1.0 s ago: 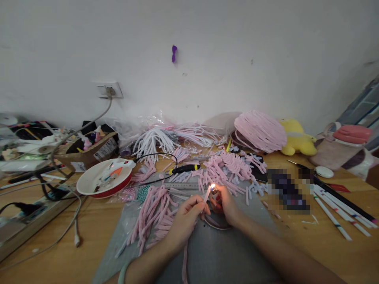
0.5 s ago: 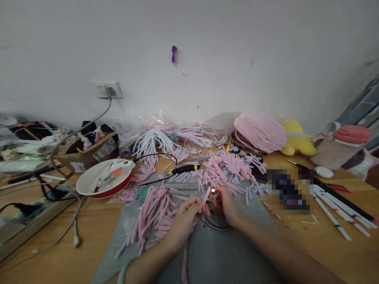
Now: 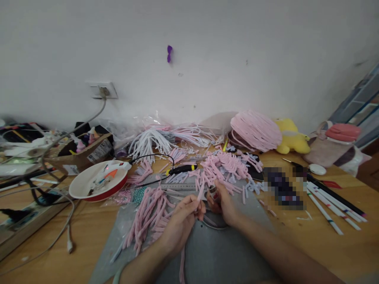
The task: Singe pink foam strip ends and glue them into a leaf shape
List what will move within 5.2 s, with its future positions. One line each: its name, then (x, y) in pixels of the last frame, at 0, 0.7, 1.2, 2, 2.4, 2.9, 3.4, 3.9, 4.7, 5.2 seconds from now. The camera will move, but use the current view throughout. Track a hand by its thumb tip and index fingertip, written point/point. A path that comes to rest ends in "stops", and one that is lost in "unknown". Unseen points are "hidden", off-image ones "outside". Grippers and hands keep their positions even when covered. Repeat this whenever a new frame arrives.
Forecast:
small white and red lighter: (214, 196) (212, 196) (211, 196) (212, 196) (220, 184) (215, 193) (214, 198) (217, 199) (216, 195) (214, 195)
short pink fuzzy strip: (200, 195) (206, 202) (204, 198) (198, 192) (199, 191) (200, 192) (202, 194) (205, 195) (202, 194) (201, 194)
left hand: (200, 201)/(199, 210) (207, 210)/(202, 207) (204, 203)/(203, 205) (197, 195)/(199, 208) (197, 197)/(200, 207) (198, 195)/(201, 209) (200, 199)/(203, 213) (201, 202)/(204, 214) (200, 198)/(203, 209) (202, 201)/(198, 210)
right hand: (214, 180)/(213, 202) (212, 181)/(206, 198) (211, 181)/(206, 200) (211, 186)/(205, 195) (218, 183)/(216, 186) (220, 177)/(213, 194) (212, 183)/(212, 201) (212, 186)/(213, 199) stops

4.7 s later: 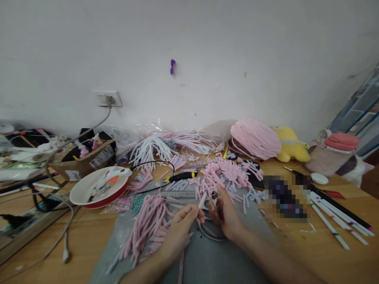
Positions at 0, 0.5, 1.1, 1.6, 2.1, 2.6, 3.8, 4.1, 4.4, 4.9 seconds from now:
small white and red lighter: (216, 204) (213, 204) (215, 207) (214, 206) (214, 206) (214, 202) (211, 199) (211, 197) (215, 200) (217, 207)
short pink fuzzy strip: (202, 202) (200, 202) (201, 205) (203, 205) (204, 206) (203, 205) (200, 210) (201, 210) (203, 206) (200, 202)
left hand: (200, 206)/(203, 218) (201, 210)/(198, 219) (203, 213)/(195, 221) (205, 215)/(198, 223) (205, 216)/(200, 223) (203, 213)/(201, 222) (197, 214)/(200, 207) (198, 215)/(201, 215) (199, 210)/(201, 214) (199, 208)/(197, 214)
right hand: (215, 186)/(213, 206) (213, 186)/(212, 205) (212, 192)/(212, 207) (210, 193)/(211, 207) (210, 193)/(209, 209) (213, 189)/(209, 205) (202, 210)/(205, 208) (202, 207)/(206, 207) (215, 186)/(208, 202) (213, 193)/(213, 210)

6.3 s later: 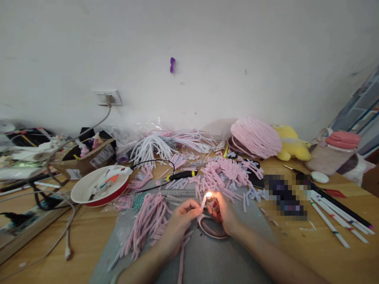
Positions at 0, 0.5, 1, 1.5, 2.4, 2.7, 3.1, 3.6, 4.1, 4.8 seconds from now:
small white and red lighter: (213, 204) (214, 198) (216, 197) (213, 198) (213, 200) (211, 204) (210, 205) stops
right hand: (210, 192)/(210, 211) (208, 195)/(209, 204) (202, 204)/(206, 203) (200, 207)/(205, 205) (213, 187)/(206, 202) (210, 187)/(207, 210) (208, 191)/(209, 209) (208, 193)/(209, 207) (207, 192)/(209, 207) (208, 189)/(203, 208)

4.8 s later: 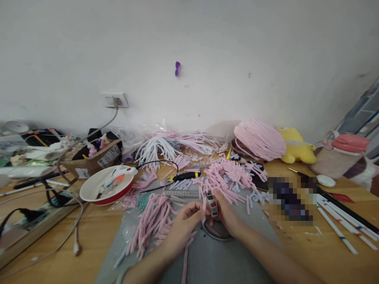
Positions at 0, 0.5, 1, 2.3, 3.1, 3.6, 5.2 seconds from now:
small white and red lighter: (212, 204) (215, 202) (211, 196) (205, 198) (200, 197) (200, 197) hidden
short pink fuzzy strip: (204, 204) (203, 203) (198, 199) (198, 198) (195, 197) (194, 195) (192, 192)
left hand: (210, 209)/(210, 216) (207, 208)/(205, 213) (200, 201)/(201, 208) (201, 199)/(201, 206) (195, 196)/(197, 202) (196, 198)/(197, 202) (193, 195)/(190, 202)
right hand: (212, 190)/(207, 209) (213, 189)/(213, 209) (208, 192)/(209, 201) (203, 184)/(203, 200) (198, 181)/(202, 193) (199, 184)/(198, 195) unknown

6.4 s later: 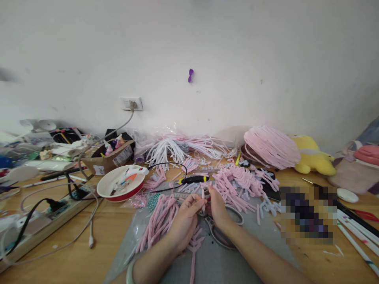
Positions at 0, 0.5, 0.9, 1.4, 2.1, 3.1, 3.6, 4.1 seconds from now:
small white and red lighter: (208, 202) (208, 201) (208, 199) (208, 198) (208, 199) (207, 199) (208, 199) (221, 192)
right hand: (208, 187)/(205, 193) (206, 189)/(204, 200) (208, 189)/(207, 200) (210, 189)/(208, 199) (211, 189)/(210, 199) (208, 191)/(208, 201) (211, 188)/(211, 199) (225, 180)/(219, 201)

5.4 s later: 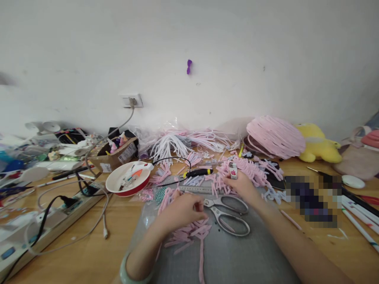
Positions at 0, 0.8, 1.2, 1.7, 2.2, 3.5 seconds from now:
small white and red lighter: (233, 170) (223, 183) (220, 182) (218, 187) (221, 191) (217, 192)
short pink fuzzy strip: (224, 179) (209, 189) (205, 184) (207, 185) (209, 186) (210, 188)
left hand: (205, 215)/(202, 214) (211, 193)/(212, 198) (212, 189)/(208, 197) (212, 191)/(209, 196) (215, 194)/(211, 199) (213, 196)/(213, 200)
right hand: (223, 179)/(226, 179) (210, 189)/(215, 191) (219, 178)/(214, 179) (221, 174)/(213, 191) (218, 178)/(218, 199) (214, 180)/(215, 197)

